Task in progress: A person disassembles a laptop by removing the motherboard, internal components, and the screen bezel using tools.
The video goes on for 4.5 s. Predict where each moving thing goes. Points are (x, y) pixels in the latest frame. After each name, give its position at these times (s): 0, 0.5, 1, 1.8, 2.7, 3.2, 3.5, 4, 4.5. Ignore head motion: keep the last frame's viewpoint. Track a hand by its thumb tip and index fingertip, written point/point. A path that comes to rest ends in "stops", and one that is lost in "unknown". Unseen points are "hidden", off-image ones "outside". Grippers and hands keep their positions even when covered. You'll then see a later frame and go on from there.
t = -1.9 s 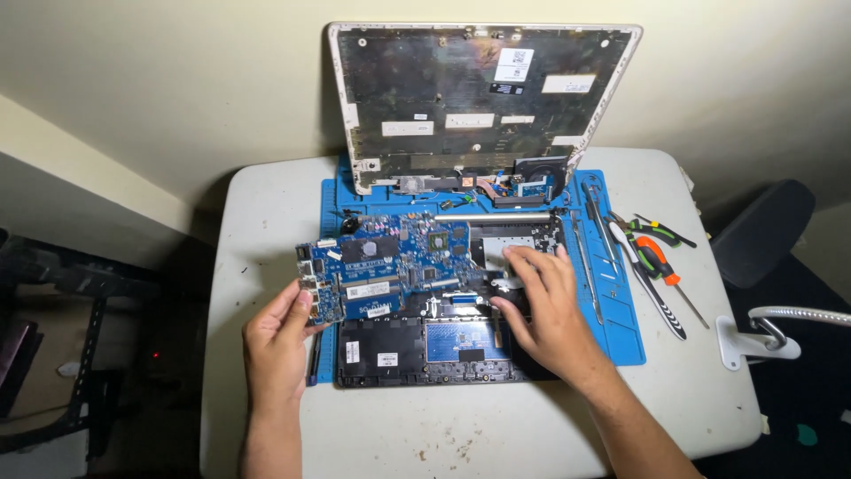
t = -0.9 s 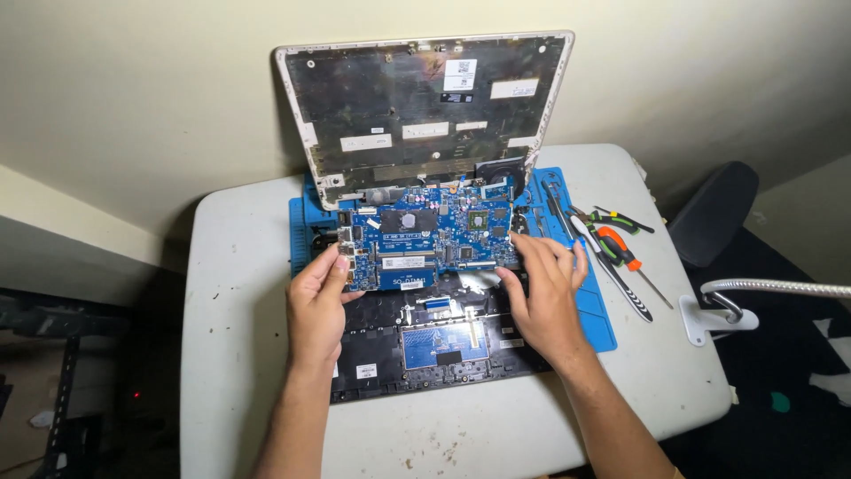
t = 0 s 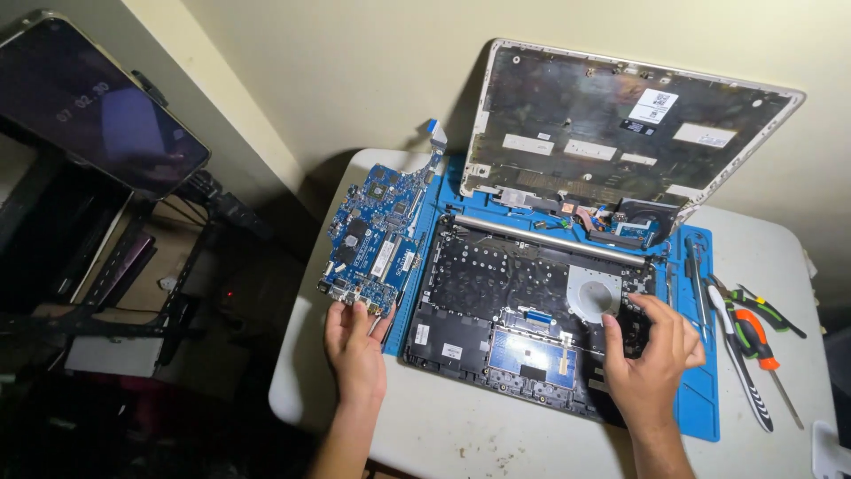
black palmrest and keyboard assembly: (532, 315) (532, 315) (532, 315) (532, 315) (535, 320) (539, 329) (550, 351) (544, 379) (552, 373)
left hand: (359, 303)/(359, 302) (359, 298)/(357, 296) (360, 299)/(358, 294) (359, 320)/(343, 304) (483, 389)/(479, 372) (493, 409)/(486, 391) (503, 438)/(492, 414) (414, 333)/(401, 310) (440, 339)/(441, 314)
right hand: (609, 319)/(630, 299) (604, 320)/(626, 302) (596, 322)/(613, 302) (580, 342)/(587, 317) (556, 417)/(571, 397) (580, 431)/(593, 425) (608, 424)/(603, 431) (600, 465)/(604, 466) (602, 465)/(607, 460)

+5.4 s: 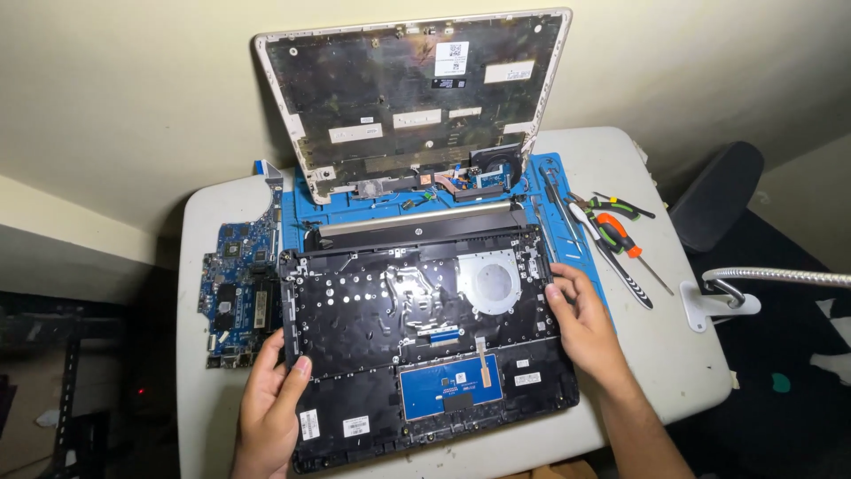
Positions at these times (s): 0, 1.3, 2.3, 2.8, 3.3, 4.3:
black palmrest and keyboard assembly: (428, 339) (431, 348) (433, 347) (436, 341) (392, 335) (413, 96)
left hand: (304, 361)/(300, 327) (319, 367)/(317, 336) (321, 368)/(317, 337) (326, 365)/(319, 335) (271, 374)/(256, 343) (274, 111)/(268, 94)
right hand: (553, 289)/(549, 268) (516, 257)/(520, 259) (512, 259)/(515, 264) (517, 255)/(520, 262) (540, 251)/(541, 256) (540, 114)/(526, 115)

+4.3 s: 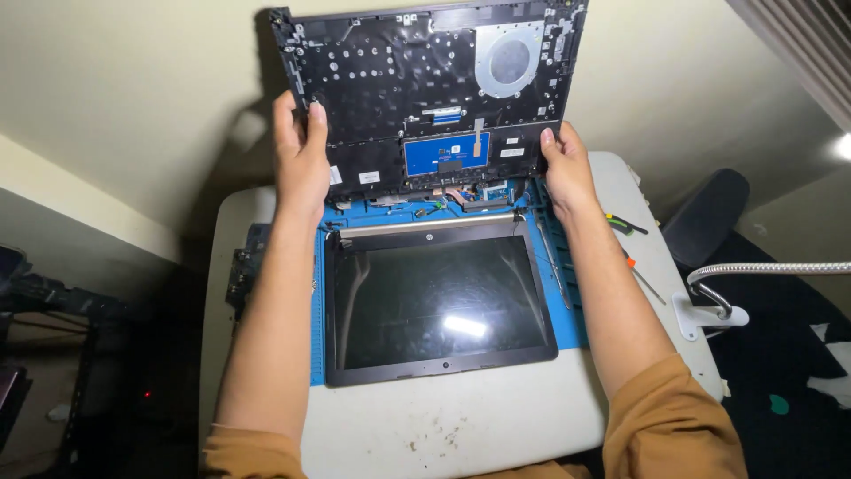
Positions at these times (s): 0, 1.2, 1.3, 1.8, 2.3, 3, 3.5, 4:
black palmrest and keyboard assembly: (432, 104) (416, 92) (417, 98) (415, 105) (422, 120) (436, 128) (431, 131) (428, 131)
left hand: (313, 108)/(309, 93) (295, 105)/(290, 94) (295, 107)/(291, 96) (298, 117)/(294, 109) (309, 122)/(306, 113) (331, 121)/(322, 109) (326, 135)/(311, 125) (329, 141)/(307, 132)
right hand: (545, 127)/(532, 127) (458, 196)/(460, 191) (458, 196)/(461, 193) (461, 204)/(463, 201) (462, 210)/(465, 206) (464, 204)/(465, 202) (466, 200)/(467, 197) (469, 201)/(466, 194)

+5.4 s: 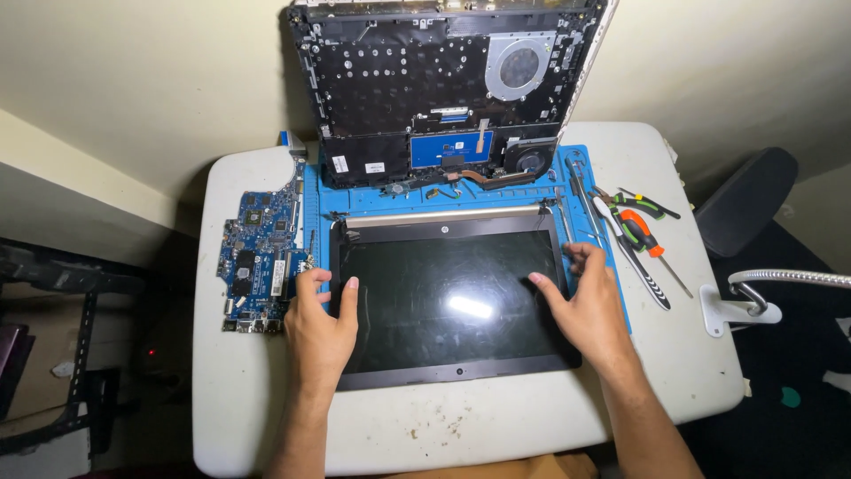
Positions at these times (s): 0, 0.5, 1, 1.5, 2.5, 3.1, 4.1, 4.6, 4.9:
flat metal pry tool: (569, 233) (569, 233) (569, 233) (569, 233) (576, 237) (621, 229) (388, 298) (409, 295) (413, 293)
left hand: (354, 284)/(329, 278) (319, 297)/(315, 292) (309, 319)/(297, 313) (303, 313)/(297, 305) (312, 291)/(300, 286) (302, 295)/(294, 292) (391, 305)/(386, 316) (420, 312)/(412, 321) (424, 308)/(414, 322)
right hand: (536, 275)/(573, 251) (503, 255)/(501, 254) (571, 239)/(581, 234) (617, 258)/(627, 255) (574, 259)/(581, 264) (611, 261)/(611, 276) (461, 265)/(467, 247) (440, 240)/(444, 211) (442, 236)/(441, 209)

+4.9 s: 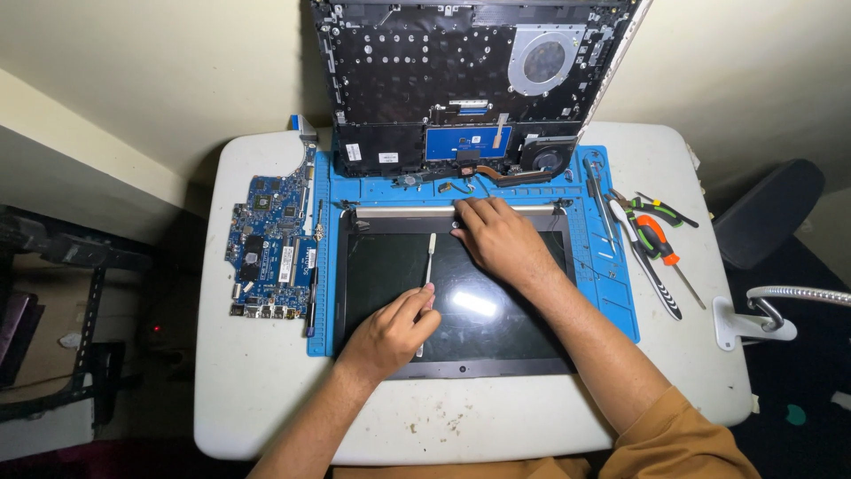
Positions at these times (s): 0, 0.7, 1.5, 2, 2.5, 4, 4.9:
flat metal pry tool: (427, 289) (428, 270) (452, 272) (477, 264) (471, 268) (456, 295) (414, 291)
left hand: (435, 304)/(424, 317) (438, 276)/(432, 287) (458, 284)/(448, 299) (481, 267)/(470, 283) (473, 263)/(472, 276) (460, 287)/(471, 277) (416, 279)/(428, 263)
right hand: (457, 232)/(457, 204) (451, 236)/(457, 204) (486, 228)/(481, 203) (498, 230)/(496, 209) (498, 233)/(497, 207) (470, 364)/(480, 363) (449, 373)/(460, 361)

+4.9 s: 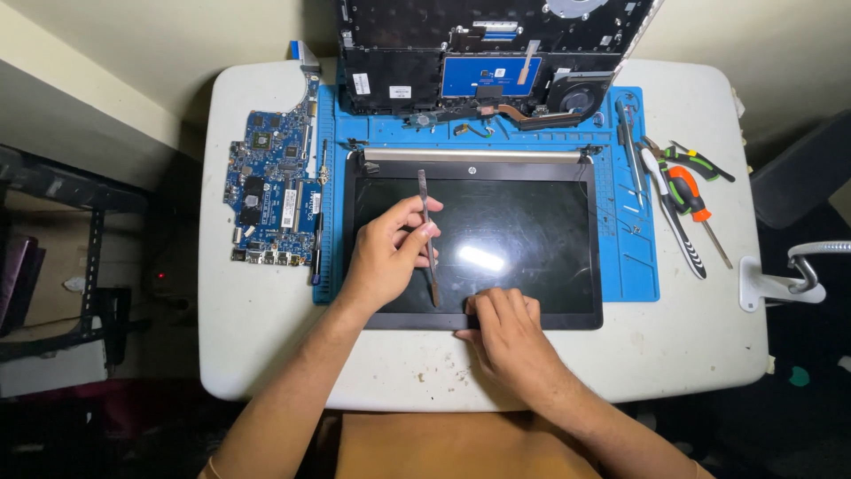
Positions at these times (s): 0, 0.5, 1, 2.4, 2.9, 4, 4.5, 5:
flat metal pry tool: (428, 238) (446, 249) stops
left hand: (428, 228)/(442, 211) (447, 241)/(456, 230) (450, 242)/(457, 232) (448, 247)/(452, 230) stops
right hand: (459, 327)/(471, 315) (458, 324)/(477, 317) (493, 333)/(498, 311) (617, 268)/(616, 261) (600, 256)/(587, 280) (598, 224)/(594, 250) (607, 214)/(596, 239) (603, 189)/(589, 207)

